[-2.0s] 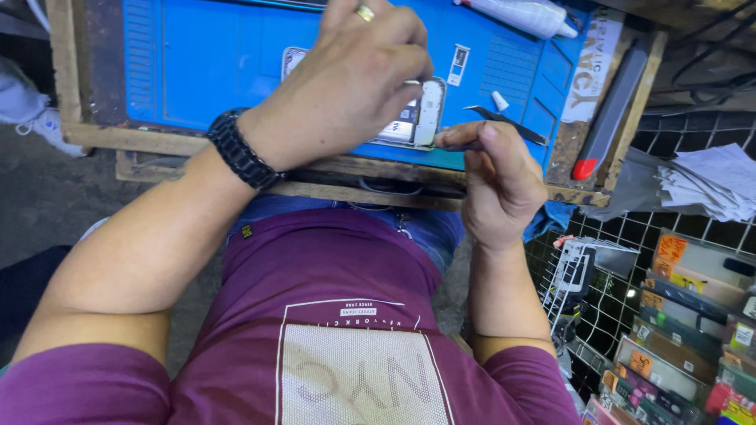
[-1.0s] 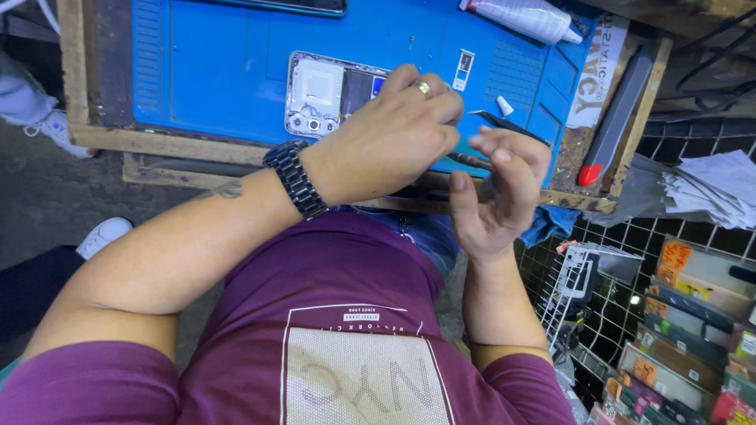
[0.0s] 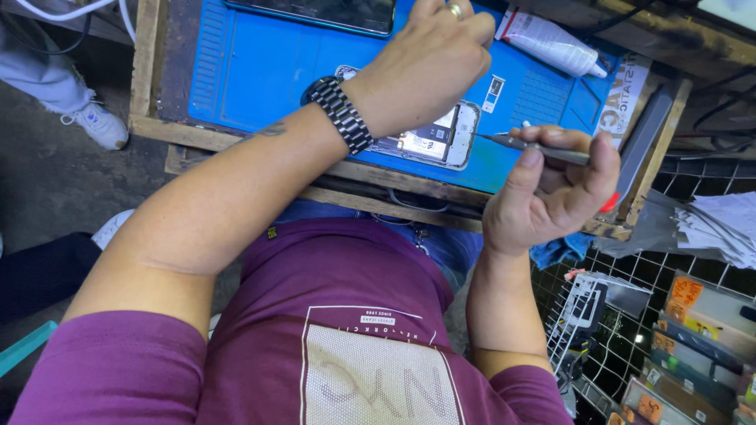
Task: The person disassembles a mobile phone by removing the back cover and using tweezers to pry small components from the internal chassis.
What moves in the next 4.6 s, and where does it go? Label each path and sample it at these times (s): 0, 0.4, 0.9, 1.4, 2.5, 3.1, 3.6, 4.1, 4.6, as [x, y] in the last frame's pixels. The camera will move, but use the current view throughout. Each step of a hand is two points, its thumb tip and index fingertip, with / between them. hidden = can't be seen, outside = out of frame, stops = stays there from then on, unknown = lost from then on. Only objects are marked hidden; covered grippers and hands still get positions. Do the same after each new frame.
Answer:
straight silver metal tweezers: [541, 149] [460, 101] [434, 93] [426, 101] [406, 99] [407, 109] [406, 94] [411, 96] [400, 100]
left hand: [469, 73]/[462, 77] [371, 62]/[380, 62] [350, 109]/[347, 89] [348, 87]/[358, 76] [462, 49]/[455, 38] [412, 33]/[419, 27] [379, 102]/[382, 90] [367, 106]/[370, 90] [377, 107]/[380, 102]
right hand: [533, 153]/[610, 140] [436, 105]/[490, 75] [417, 96]/[453, 64] [416, 102]/[444, 73] [392, 109]/[403, 81] [405, 110]/[411, 84] [395, 98]/[400, 66] [403, 101]/[412, 67] [397, 108]/[408, 71]

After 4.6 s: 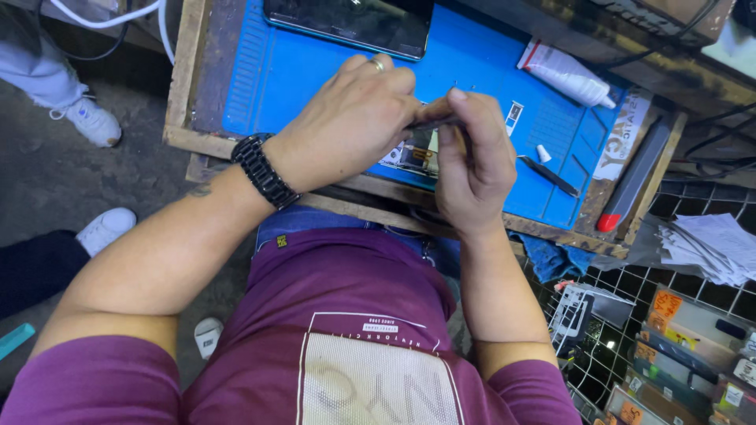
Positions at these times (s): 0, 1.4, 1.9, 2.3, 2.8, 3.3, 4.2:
straight silver metal tweezers: [439, 122] [496, 98] [470, 92] [450, 91] [449, 88] [432, 87] [451, 86]
left hand: [406, 124]/[409, 120] [378, 84]/[361, 61] [335, 92]/[330, 82] [329, 85]/[327, 66] [331, 107]/[332, 90] [410, 101]/[413, 84] [400, 88]/[402, 75]
right hand: [433, 128]/[453, 96] [488, 99]/[541, 65] [454, 95]/[499, 60] [440, 92]/[459, 61] [431, 91]/[454, 56] [422, 93]/[434, 53] [432, 76]/[446, 40]

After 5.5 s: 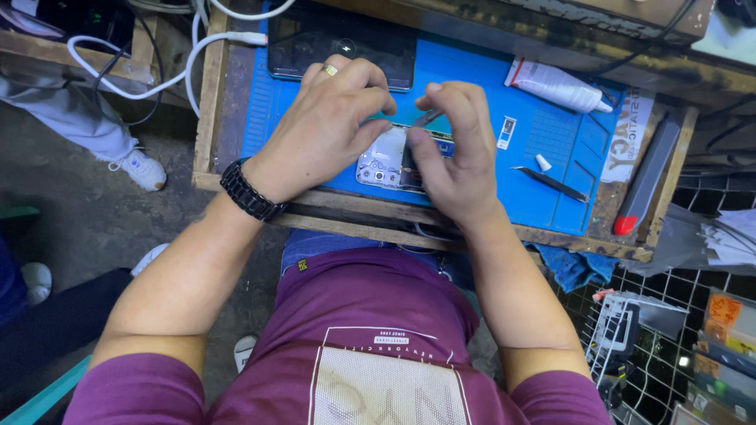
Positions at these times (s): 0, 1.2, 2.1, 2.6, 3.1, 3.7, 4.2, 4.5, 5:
straight silver metal tweezers: [428, 118] [504, 122] [408, 120] [407, 121] hidden hidden hidden hidden hidden
left hand: [387, 133]/[388, 117] [421, 120]/[408, 122] [356, 146]/[354, 130] [360, 153]/[358, 132] [405, 127]/[398, 118] [402, 120]/[390, 103] [398, 118]/[398, 105] [391, 114]/[388, 99] [390, 125]/[383, 107]
right hand: [421, 126]/[433, 87] [491, 126]/[552, 97] [399, 127]/[416, 92] [396, 125]/[408, 96] [404, 114]/[431, 121] [396, 112]/[410, 103] [395, 116]/[408, 102] [386, 106]/[385, 75] [379, 117]/[371, 86]

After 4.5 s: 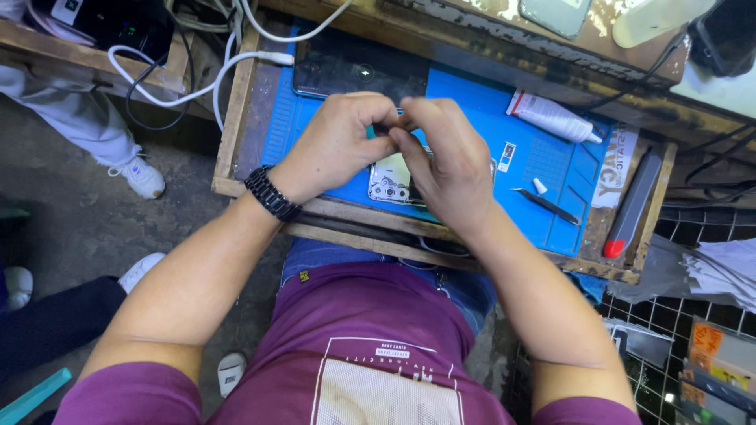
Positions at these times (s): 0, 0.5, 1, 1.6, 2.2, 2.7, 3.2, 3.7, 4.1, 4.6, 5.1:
straight silver metal tweezers: hidden hidden [408, 132] [402, 138] [402, 139] [417, 147] [406, 153] hidden hidden hidden hidden
left hand: [401, 138]/[399, 125] [399, 148]/[394, 132] [378, 162]/[379, 140] [369, 158]/[370, 138] [367, 158]/[371, 140] [366, 161]/[370, 144] [370, 168]/[376, 151] [384, 165]/[382, 155] [388, 160]/[391, 145] [387, 158]/[385, 140] [359, 158]/[361, 150]
right hand: [399, 130]/[402, 104] [391, 140]/[387, 112] [397, 142]/[398, 110] [397, 144]/[397, 112] [399, 145]/[398, 114] [407, 156]/[434, 116] [397, 160]/[410, 126] [386, 159]/[386, 132] [383, 155]/[383, 132] [385, 153]/[385, 127] [380, 153]/[378, 130]

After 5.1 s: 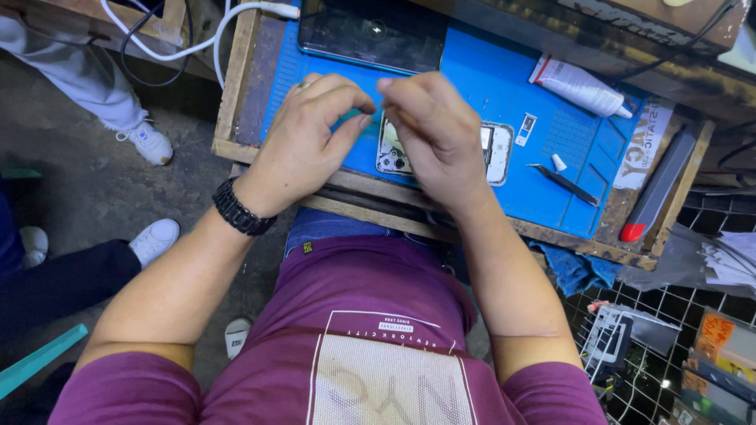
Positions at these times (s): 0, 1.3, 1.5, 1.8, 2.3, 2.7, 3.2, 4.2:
straight silver metal tweezers: hidden [397, 114] [421, 116] [419, 135] [408, 139] hidden hidden hidden
left hand: [364, 120]/[366, 110] [369, 127]/[370, 111] [369, 128]/[370, 115] [371, 132]/[375, 120] [380, 149]/[388, 131] [390, 151]/[392, 137] [358, 127]/[368, 113] [394, 145]/[393, 134]
right hand: [388, 114]/[387, 87] [395, 125]/[399, 82] [413, 125]/[436, 84] [411, 144]/[436, 107] [403, 145]/[413, 120] [392, 146]/[392, 121] [395, 139]/[400, 117] [390, 137]/[396, 112]

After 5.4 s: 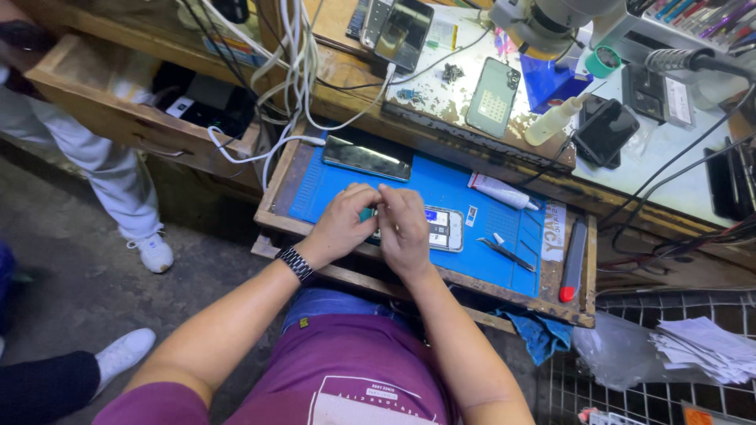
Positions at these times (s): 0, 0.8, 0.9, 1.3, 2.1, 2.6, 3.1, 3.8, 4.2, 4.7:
left hand: [380, 216]/[384, 203] [383, 205]/[384, 193] [383, 205]/[384, 185] [267, 234]/[263, 204] [357, 200]/[364, 192] [352, 195]/[354, 183] [343, 200]/[344, 190] [361, 214]/[363, 202] [396, 210]/[391, 207] [404, 189]/[399, 192]
right hand: [381, 206]/[383, 185] [382, 202]/[383, 174] [386, 203]/[388, 176] [394, 187]/[401, 165] [393, 204]/[399, 179] [407, 213]/[415, 191] [388, 202]/[399, 181] [418, 207]/[446, 182] [424, 203]/[459, 184] [409, 213]/[436, 187]

